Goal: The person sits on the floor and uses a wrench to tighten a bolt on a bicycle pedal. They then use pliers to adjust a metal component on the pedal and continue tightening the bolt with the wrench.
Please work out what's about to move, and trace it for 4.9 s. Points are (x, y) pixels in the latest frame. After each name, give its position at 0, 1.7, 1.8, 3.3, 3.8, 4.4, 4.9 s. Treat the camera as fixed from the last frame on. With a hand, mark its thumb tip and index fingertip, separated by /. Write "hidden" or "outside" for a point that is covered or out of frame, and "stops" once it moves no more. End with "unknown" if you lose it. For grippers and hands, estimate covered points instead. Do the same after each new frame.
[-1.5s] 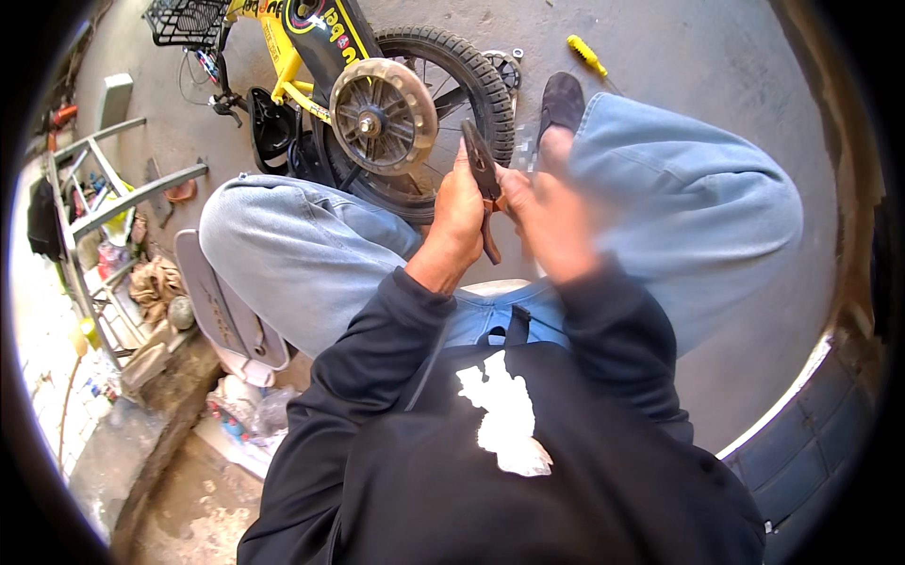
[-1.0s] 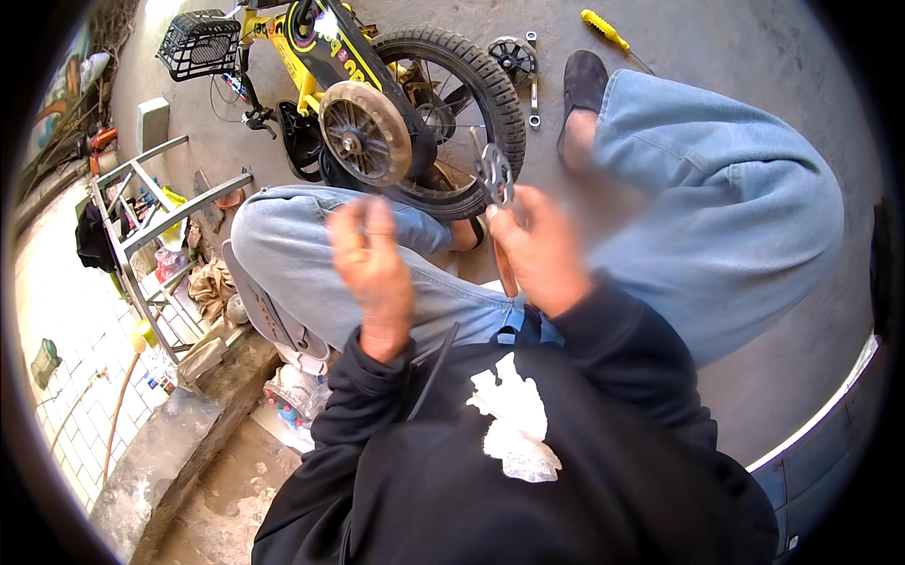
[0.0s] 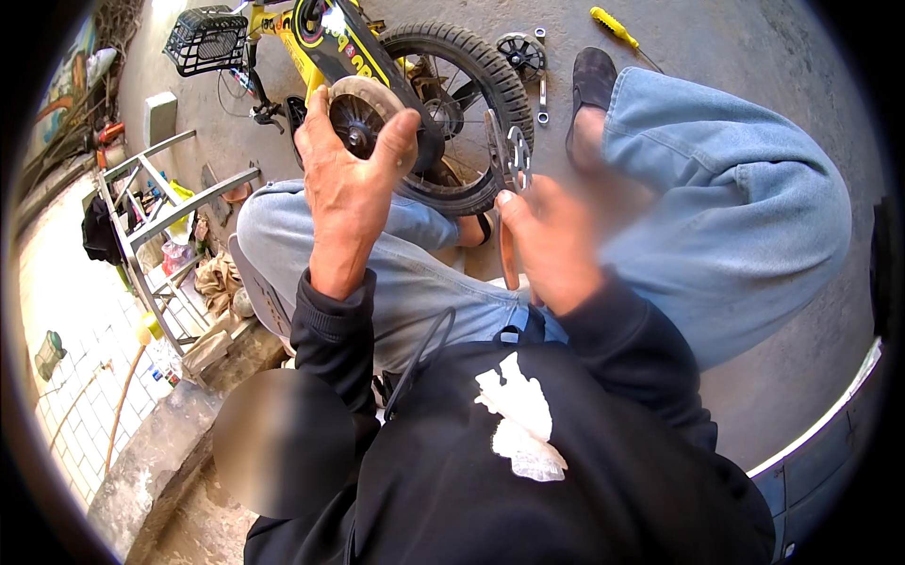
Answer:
pliers with orange and purple handles: (505, 205) (512, 202) (512, 202) (524, 207) (523, 209) (506, 208) (495, 195)
flat silver multi-hole wrench: (518, 158) (558, 204) (560, 205) (578, 232) (581, 233) (562, 197) (548, 168)
bicycle training wheel with pale worn tire: (368, 124) (365, 130) (359, 138) (391, 111) (373, 123) stops
left hand: (417, 123)/(317, 92) (367, 111)/(338, 94) (337, 100)/(336, 115) (396, 63)/(374, 116) (346, 54)/(357, 73) (354, 142)/(351, 157) (365, 149)/(367, 164)
right hand: (503, 203)/(509, 189) (522, 212)/(520, 188) (522, 213)/(521, 189) (536, 215)/(534, 188) (531, 211)/(531, 194) (517, 204)/(510, 189) (500, 191)/(492, 180)

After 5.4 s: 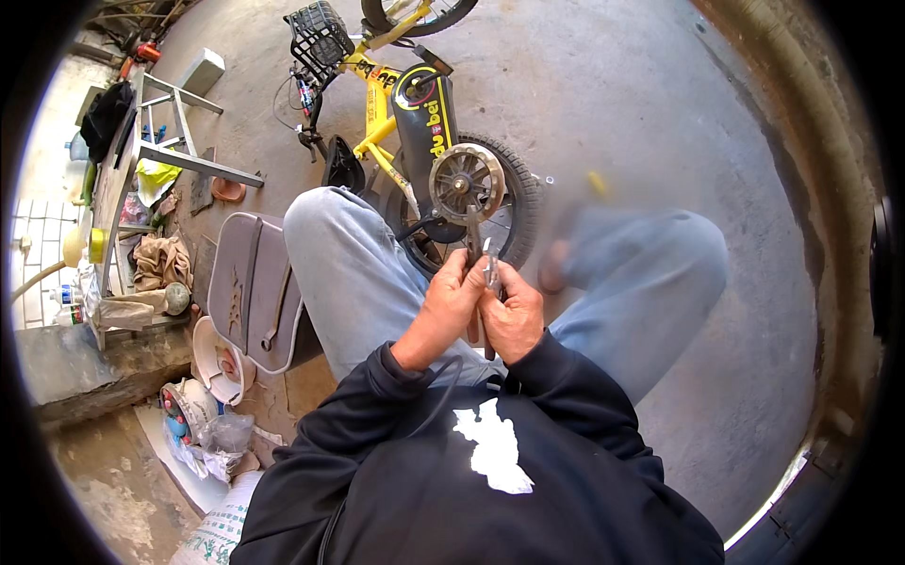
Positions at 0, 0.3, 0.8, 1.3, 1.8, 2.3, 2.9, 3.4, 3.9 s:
pliers with orange and purple handles: (475, 275) (446, 285) (432, 282) (368, 330) (210, 300) (234, 285) (254, 281) stops
flat silver multi-hole wrench: (492, 268) (507, 267) (478, 256) (309, 263) (201, 270) (236, 265) (254, 272) stops
left hand: (485, 262)/(488, 265) (449, 253)/(460, 260) (432, 259)/(444, 251) (357, 269)/(363, 267) (190, 267)/(200, 257) (241, 272)/(234, 277) (257, 283)/(239, 277) (237, 308)/(230, 305) (250, 342)/(245, 343)
right hand: (479, 283)/(478, 260) (486, 281)/(486, 271) (472, 271)/(472, 273) (400, 327)/(402, 271) (441, 314)/(445, 301) (461, 308)/(467, 301) (466, 308)/(472, 301) (468, 305)/(473, 302) (477, 296)/(480, 291)

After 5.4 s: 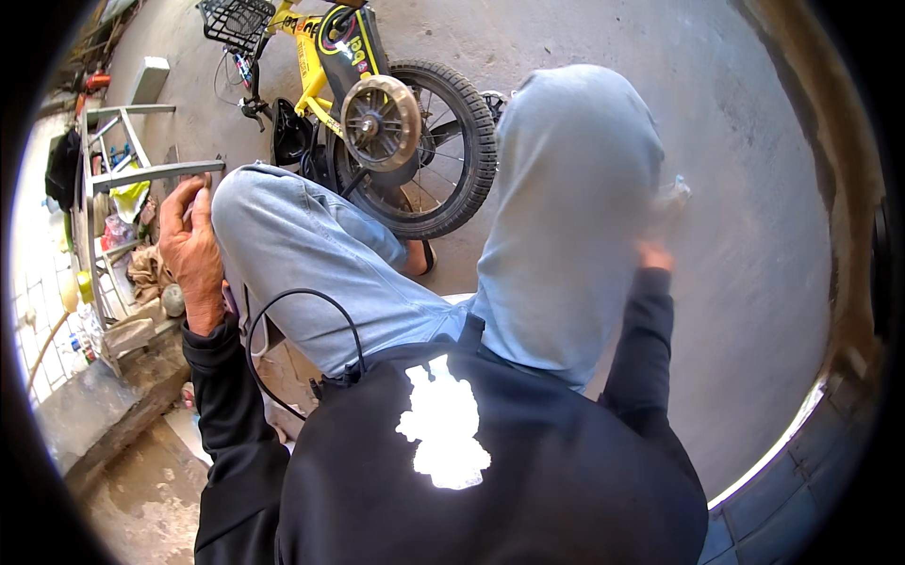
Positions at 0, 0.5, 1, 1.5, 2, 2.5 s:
stained pink and blue rag: (670, 202) (758, 147) (411, 402) (521, 227) (463, 168) outside
left hand: (200, 189)/(197, 178) (513, 251)/(461, 91) (458, 385)/(495, 303) (497, 266)/(487, 215) (417, 160)/(439, 126) (361, 43)/(374, 16)
right hand: (641, 242)/(643, 242) (803, 433)/(822, 411) (392, 528)/(380, 521) (524, 211)/(536, 164) (476, 190)/(472, 121) (440, 36)/outside

